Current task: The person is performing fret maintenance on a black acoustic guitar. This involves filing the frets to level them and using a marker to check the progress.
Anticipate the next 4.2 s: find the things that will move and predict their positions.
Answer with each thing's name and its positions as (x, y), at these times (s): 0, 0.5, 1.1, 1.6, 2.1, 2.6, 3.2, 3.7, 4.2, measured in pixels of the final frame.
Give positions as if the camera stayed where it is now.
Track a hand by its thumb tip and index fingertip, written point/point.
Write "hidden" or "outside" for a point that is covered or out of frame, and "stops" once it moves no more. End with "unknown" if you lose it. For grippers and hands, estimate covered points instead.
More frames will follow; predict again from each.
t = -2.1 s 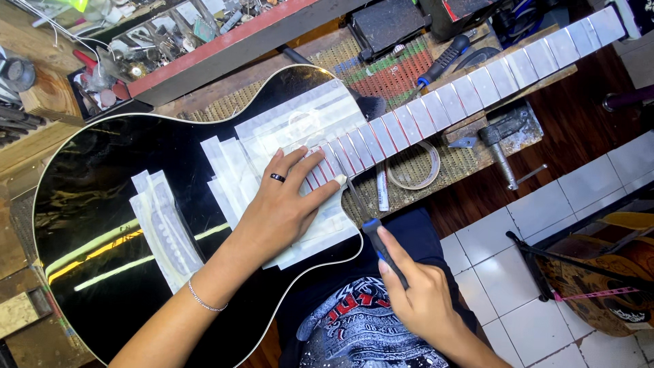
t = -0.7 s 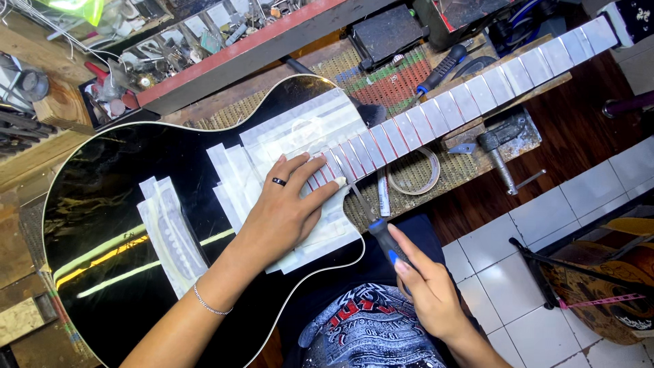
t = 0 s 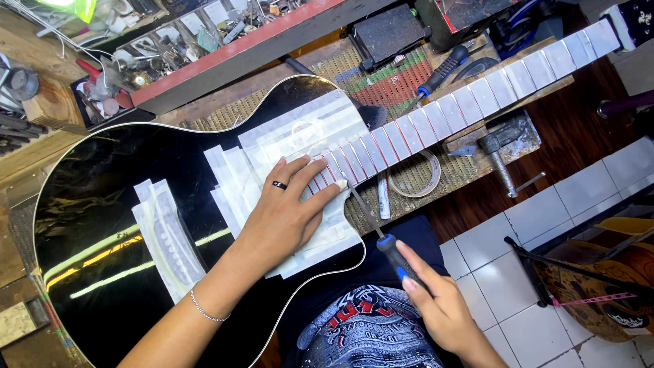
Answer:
fret file with black and blue handle: (385, 241) (385, 239) (387, 247) (377, 230) (372, 222) (372, 227) (370, 224) (375, 236) (384, 245)
right hand: (408, 282)/(400, 242) (409, 276)/(400, 239) (411, 284)/(401, 247) (402, 266)/(392, 229) (390, 260)/(386, 221) (389, 267)/(385, 227) (387, 265)/(384, 226) (391, 278)/(389, 241) (403, 290)/(398, 249)

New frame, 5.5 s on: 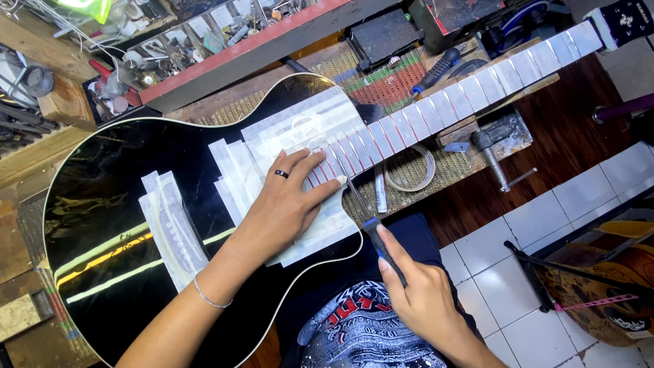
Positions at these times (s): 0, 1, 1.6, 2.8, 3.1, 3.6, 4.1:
fret file with black and blue handle: (371, 225) (375, 218) (394, 227) (410, 258) (403, 262) (440, 236) (413, 193)
left hand: (320, 200)/(337, 182) (321, 196)/(334, 177) (322, 188)/(327, 170) (323, 199)/(312, 158) (321, 198)/(313, 161) (294, 170)/(296, 155) (220, 143)/(268, 132)
right hand: (384, 265)/(383, 227) (395, 266)/(390, 228) (424, 271)/(410, 240) (411, 284)/(410, 251) (404, 284)/(402, 249) (430, 254)/(434, 224) (402, 194)/(418, 165)

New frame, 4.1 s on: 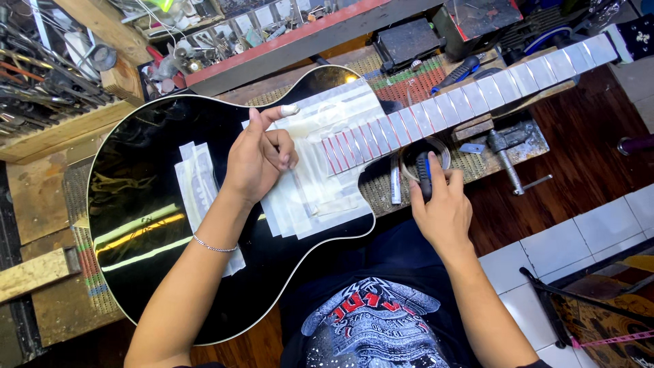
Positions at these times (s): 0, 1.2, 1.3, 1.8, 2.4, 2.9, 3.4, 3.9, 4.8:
white marker pen: (395, 180) (396, 180) (395, 180) (427, 247) (430, 276) (452, 191) (413, 147) (413, 142) (406, 160)
red marker cap: hidden hidden hidden (376, 210) hidden hidden hidden hidden (325, 164)
left hand: (252, 110)/(295, 107) (263, 115)/(294, 104) (268, 115)/(296, 106) (332, 184)/(341, 166) (377, 269)/(356, 250) (329, 179)/(326, 201) (301, 137)/(312, 168) (300, 134)/(311, 165) (335, 168)/(338, 160)
right hand: (413, 182)/(430, 156) (392, 206)/(390, 195) (386, 206)/(393, 189) (464, 270)/(456, 260) (394, 272)/(385, 271) (419, 193)/(411, 180) (387, 151)/(388, 148) (388, 149)/(388, 149) (383, 162)/(379, 159)

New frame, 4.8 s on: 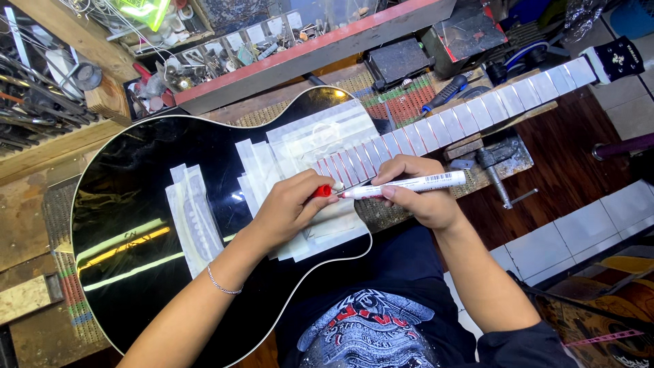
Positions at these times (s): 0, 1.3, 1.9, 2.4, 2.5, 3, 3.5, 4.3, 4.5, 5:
white marker pen: (405, 186) (435, 248) (428, 245) (402, 244) (421, 256) (421, 269) (420, 270) (436, 262) (436, 263) (424, 256)
red marker cap: (323, 190) (401, 202) (400, 200) (384, 200) (385, 209) (358, 228) (355, 234) (373, 226) (373, 226) (364, 242)
left hand: (333, 194)/(336, 185) (345, 204)/(346, 173) (328, 191)/(329, 169) (298, 163)/(299, 140) (297, 160)/(300, 140) (309, 171)/(320, 165) (285, 160)/(316, 157) (341, 201)/(344, 189) (346, 207)/(349, 194) (370, 251)/(369, 233)
right hand: (382, 189)/(378, 184) (416, 230)/(408, 222) (407, 229)/(402, 219) (382, 233)/(379, 213) (396, 238)/(387, 220) (396, 255)/(379, 244) (397, 257)/(378, 248) (415, 249)/(396, 240) (414, 248)/(395, 239) (405, 250)/(386, 246)

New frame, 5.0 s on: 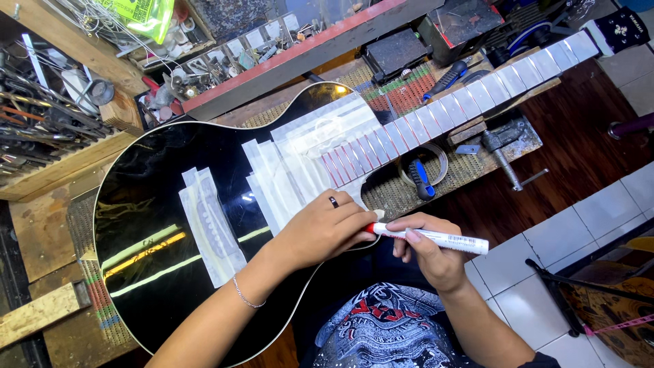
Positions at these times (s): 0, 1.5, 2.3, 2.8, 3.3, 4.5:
white marker pen: (429, 237) (407, 147) (408, 149) (383, 177) (448, 248) (387, 213)
red marker cap: (369, 228) (310, 162) (324, 174) (326, 188) (408, 200) hidden
left hand: (375, 236)/(374, 219) (303, 158)/(321, 179) (333, 177)/(336, 168) (335, 193)/(338, 182) (338, 195)/(329, 181) (291, 160)/(309, 164)
right hand: (410, 232)/(391, 230) (385, 156)/(382, 152) (384, 155)/(382, 152) (354, 182)/(354, 179) (421, 244)/(422, 225) (393, 202)/(380, 191)

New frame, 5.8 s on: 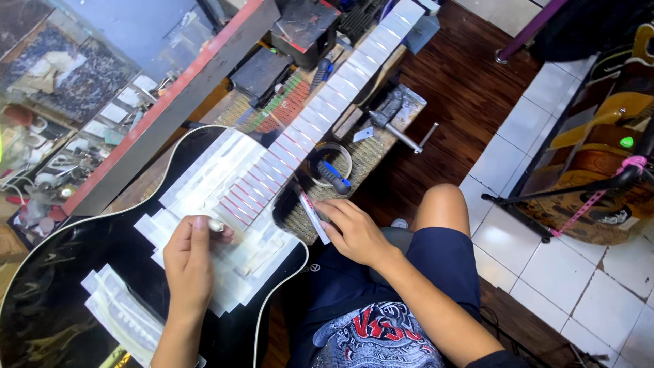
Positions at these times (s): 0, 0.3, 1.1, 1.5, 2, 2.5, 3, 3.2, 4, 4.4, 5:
fret file with black and blue handle: (325, 169) (325, 169) (325, 169) (322, 175) (370, 201) (344, 217) (336, 211) (334, 211) (333, 214) (333, 219) (333, 223)
left hand: (201, 219)/(220, 231) (209, 219)/(230, 230) (178, 219)/(201, 233) (178, 213)/(201, 227) (197, 214)/(201, 220) (269, 208)/(247, 177) (265, 203)/(258, 186) (265, 202)/(255, 181) (261, 204)/(258, 181) (262, 211)/(268, 195) (267, 213)/(274, 197)
right hand: (324, 223)/(315, 204) (315, 215)/(302, 197) (352, 188)/(337, 175) (326, 191)/(316, 163) (404, 225)/(387, 195) (372, 247)/(354, 210) (368, 243)/(351, 208) (363, 242)/(346, 207) (361, 243)/(344, 208) (360, 254)/(346, 214) (358, 255)/(342, 217)

